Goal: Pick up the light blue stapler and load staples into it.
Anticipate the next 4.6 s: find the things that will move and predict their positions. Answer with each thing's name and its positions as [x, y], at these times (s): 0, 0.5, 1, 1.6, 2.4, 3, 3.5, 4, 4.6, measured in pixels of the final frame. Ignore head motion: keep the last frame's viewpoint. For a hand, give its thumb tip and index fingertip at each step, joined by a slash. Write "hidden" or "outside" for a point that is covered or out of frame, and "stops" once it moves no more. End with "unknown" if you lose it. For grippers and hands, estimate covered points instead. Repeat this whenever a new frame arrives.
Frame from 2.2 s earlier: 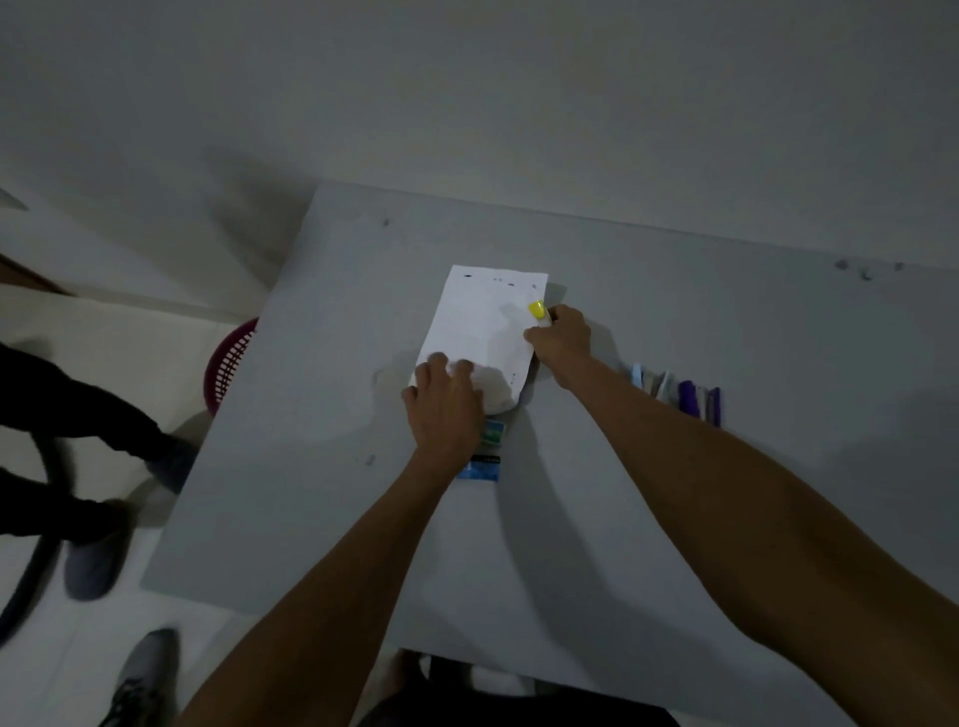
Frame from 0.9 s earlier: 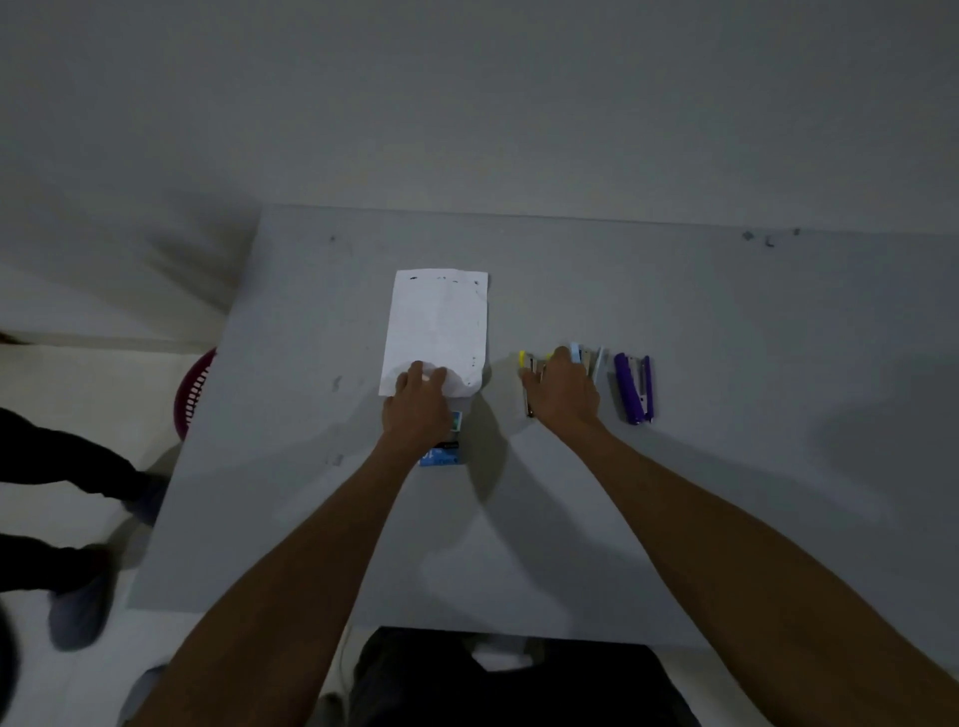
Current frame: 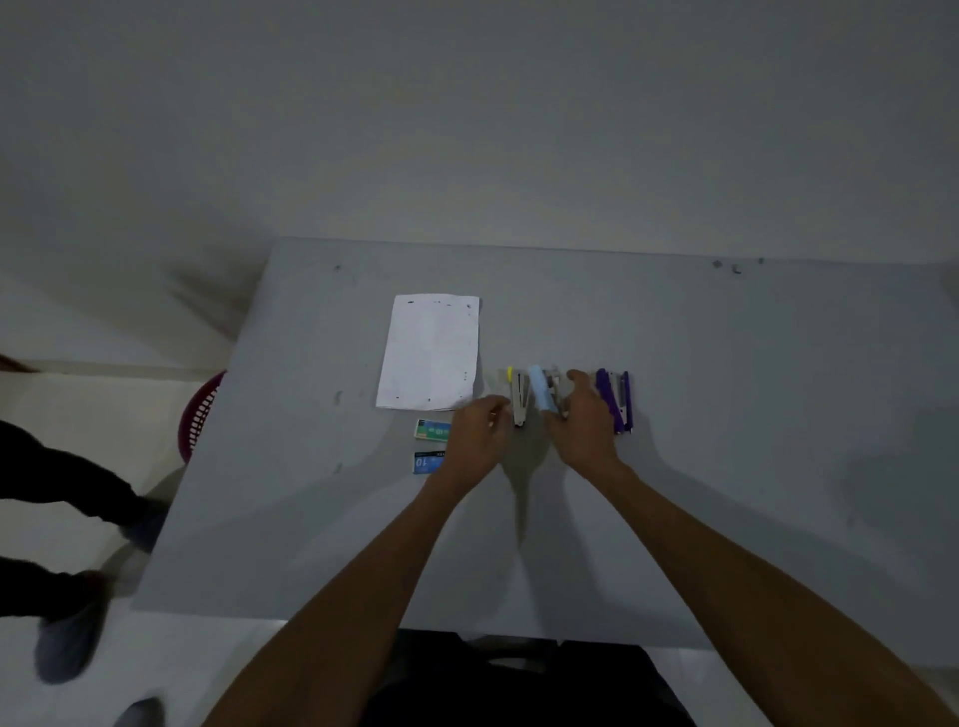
light blue stapler: [547, 391] [549, 394] [550, 398] [559, 389] [557, 384] [553, 389] [556, 391] [564, 398] [567, 425]
left hand: [503, 405]/[509, 405] [554, 380]/[546, 383] [529, 377]/[529, 374] [560, 400]/[553, 378] [545, 396]/[565, 366] [550, 393]/[556, 387] [553, 393]/[556, 381] [561, 403]/[558, 393] [587, 404]/[596, 415]
right hand: [546, 409]/[569, 378] [578, 377]/[573, 358] [597, 372]/[585, 374] [595, 374]/[586, 367] [578, 378]/[566, 370] [576, 388]/[568, 378] [601, 394]/[571, 376] [607, 383]/[590, 365] [625, 371]/[594, 371]

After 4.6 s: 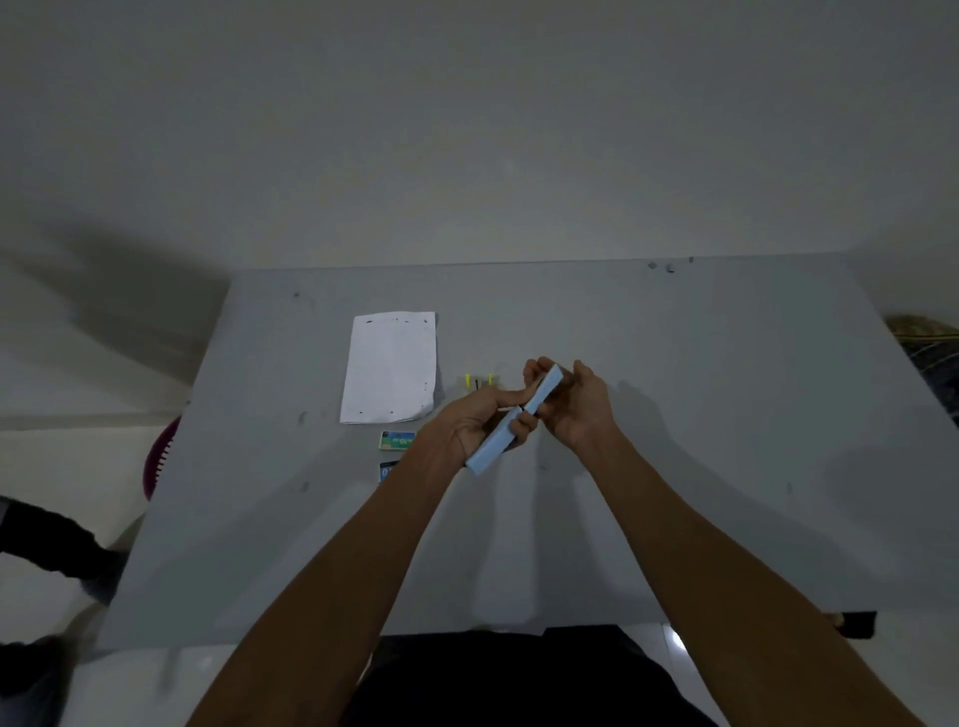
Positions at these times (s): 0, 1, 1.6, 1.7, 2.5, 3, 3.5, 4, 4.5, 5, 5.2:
light blue stapler: [515, 418] [506, 425] [485, 462] [485, 466] [474, 475] stops
blue staple box: [390, 471] [390, 471] [390, 471] [390, 471] [390, 479] [444, 428] [468, 399] [467, 389] stops
left hand: [533, 397]/[542, 407] [503, 432]/[509, 420] [469, 478]/[463, 478] [467, 478]/[462, 480] [388, 489]/[386, 457] [445, 429]/[442, 414] [473, 399]/[456, 398] [468, 390]/[463, 388] stops
right hand: [570, 366]/[539, 368] [529, 396]/[525, 410] [517, 431]/[514, 430] [515, 436]/[513, 436] [521, 413]/[516, 419] [471, 418]/[468, 410] [484, 397]/[483, 388] [494, 381]/[496, 378] [497, 378]/[490, 374] [496, 379]/[501, 377] [500, 375]/[504, 376]

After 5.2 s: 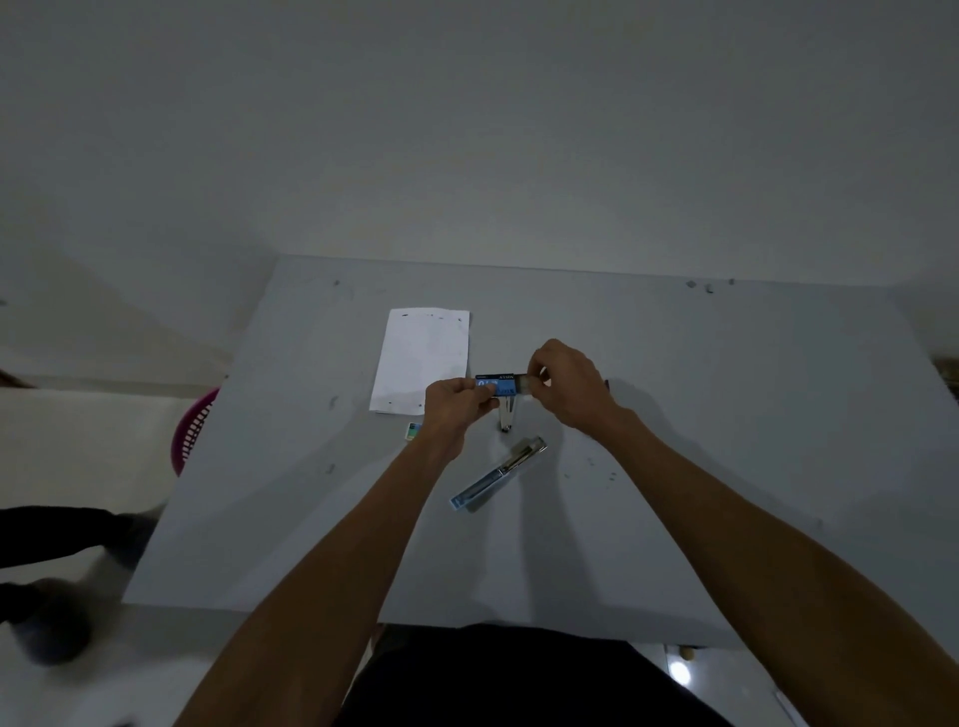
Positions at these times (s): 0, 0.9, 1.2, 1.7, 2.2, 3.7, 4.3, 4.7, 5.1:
light blue stapler: [499, 474] [499, 474] [499, 474] [499, 474] [499, 474] [518, 450] [520, 424] stops
blue staple box: [498, 385] [493, 376] [485, 384] [435, 434] [422, 464] stops
left hand: [494, 390]/[491, 392] [486, 378]/[465, 374] [484, 387]/[474, 376] [435, 436]/[425, 428] [423, 464]/[407, 466] [514, 457]/[516, 445] [505, 437]/[530, 412] [506, 442]/[519, 420] [506, 445]/[520, 424]
right hand: [532, 378]/[536, 379] [522, 377]/[525, 377] [506, 386]/[508, 384] [504, 412]/[501, 405] [532, 406]/[542, 411] [564, 440]/[566, 441] [550, 416]/[551, 414] stops

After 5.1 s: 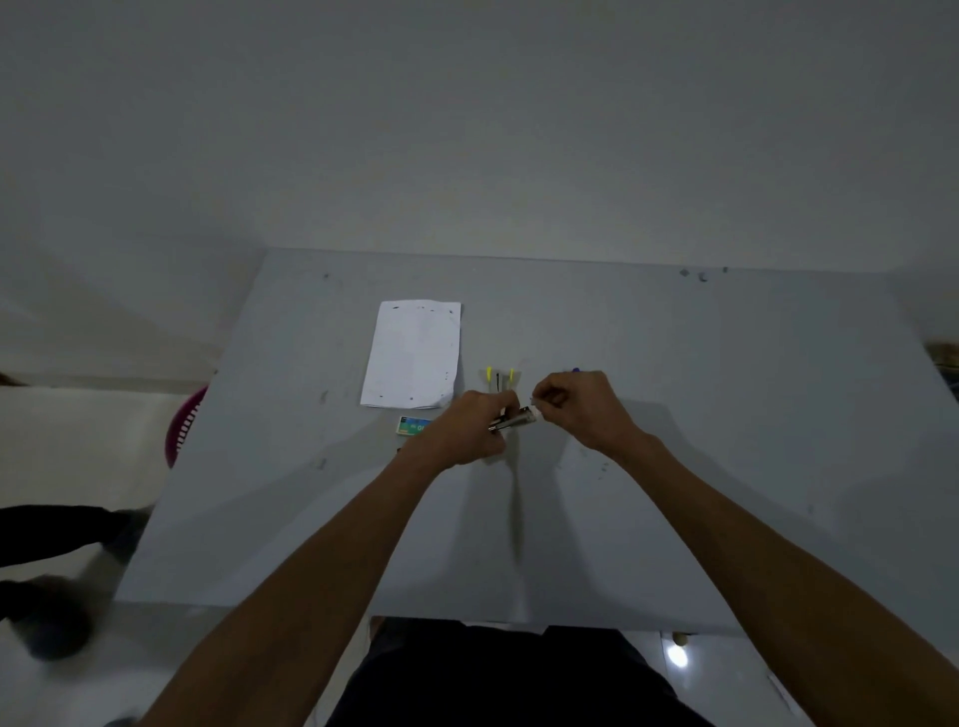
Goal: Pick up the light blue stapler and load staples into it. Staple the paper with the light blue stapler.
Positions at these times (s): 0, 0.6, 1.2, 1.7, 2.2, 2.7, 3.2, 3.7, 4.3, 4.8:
light blue stapler: [509, 420] [515, 419] [516, 414] [519, 408] [524, 402] [518, 388] [487, 387] [467, 376] [464, 367] [508, 359]
white paper: [412, 354] [412, 354] [412, 354] [412, 354] [412, 354] [412, 354] [412, 354] [413, 353] [415, 358] [435, 330]
left hand: [497, 438]/[510, 417] [506, 437]/[516, 417] [505, 432]/[516, 412] [507, 422]/[524, 399] [495, 410]/[492, 384] [532, 377]/[515, 386] [405, 364]/[408, 372] [396, 374]/[362, 367] [400, 377]/[366, 369] [391, 310]/[400, 312]
right hand: [540, 405]/[538, 401] [536, 411]/[528, 404] [546, 402]/[532, 399] [545, 397]/[535, 400] [567, 389]/[563, 391] [528, 376]/[517, 381] [481, 353]/[481, 364] [452, 357]/[451, 366] [449, 363]/[456, 369] [480, 295]/[472, 323]

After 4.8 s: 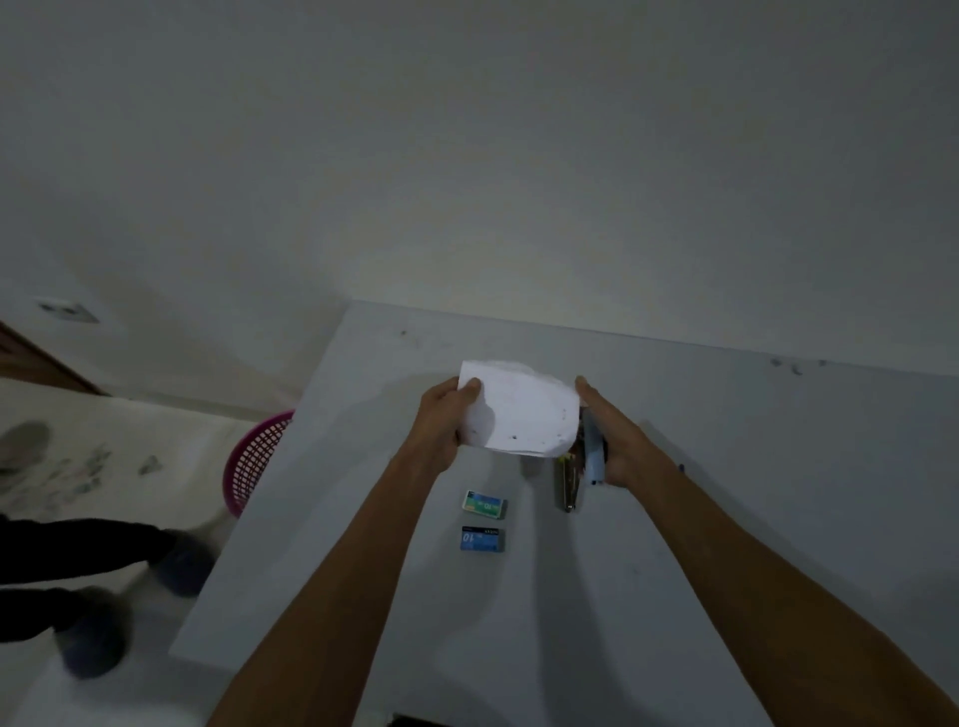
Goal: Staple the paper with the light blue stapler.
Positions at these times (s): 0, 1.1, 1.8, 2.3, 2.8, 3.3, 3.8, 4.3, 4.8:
light blue stapler: [593, 450] [658, 436] [654, 452] [593, 472] [591, 471] [589, 476] [598, 476] [606, 476] [597, 474]
white paper: [517, 409] [566, 400] [562, 376] [580, 390] [592, 403] [589, 405] [558, 404] [502, 427] [499, 428]
left hand: [477, 386]/[483, 386] [519, 384]/[516, 380] [534, 406]/[529, 405] [551, 422]/[544, 421] [560, 432]/[553, 430] [557, 436]/[551, 435] [530, 430]/[523, 428] [504, 467]/[498, 465] [505, 466]/[484, 466]
right hand: [569, 379]/[553, 403] [641, 368]/[619, 385] [626, 396]/[620, 413] [581, 431]/[563, 445] [579, 435]/[567, 445] [572, 436]/[567, 441] [582, 441]/[575, 451] [595, 456]/[621, 473] [585, 470]/[617, 470]

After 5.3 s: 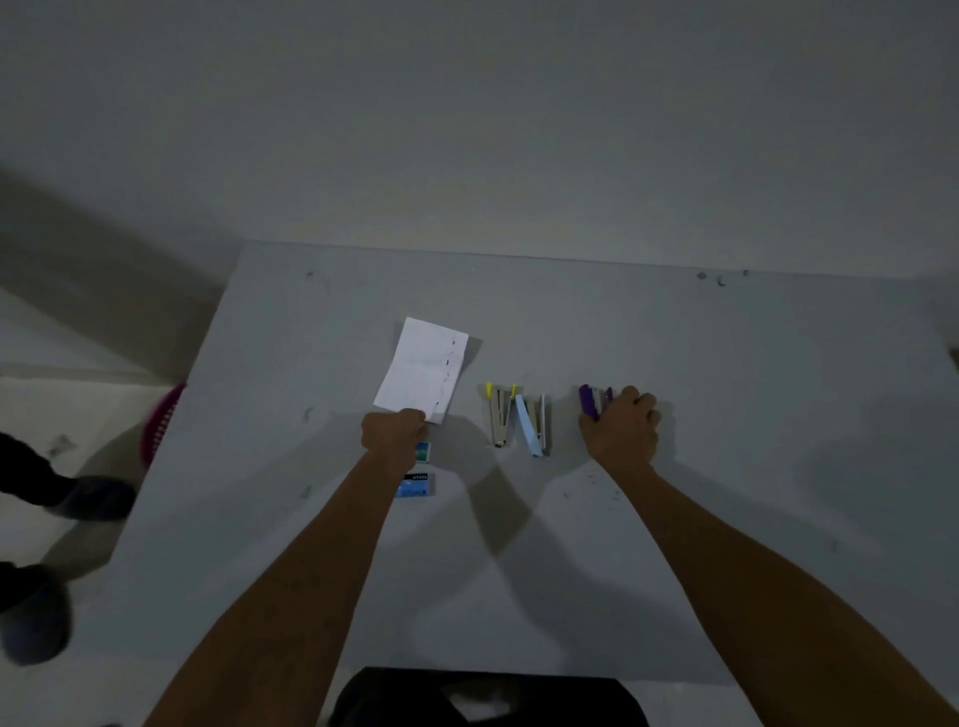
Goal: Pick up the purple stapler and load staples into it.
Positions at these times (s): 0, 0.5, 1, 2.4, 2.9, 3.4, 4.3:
purple stapler: [596, 405] [575, 396] [529, 417] [537, 433] [548, 425] [569, 420] [547, 473]
left hand: [432, 415]/[418, 422] [460, 401]/[465, 407] [519, 389]/[515, 379] [494, 434]/[509, 413] [529, 411]/[520, 432] [537, 419]/[528, 415] [530, 459]/[511, 483]
right hand: [585, 420]/[621, 407] [559, 411]/[578, 400] [534, 408]/[539, 380] [567, 405]/[561, 391] [579, 395]/[567, 386] [620, 372]/[579, 364] [628, 475]/[628, 484]

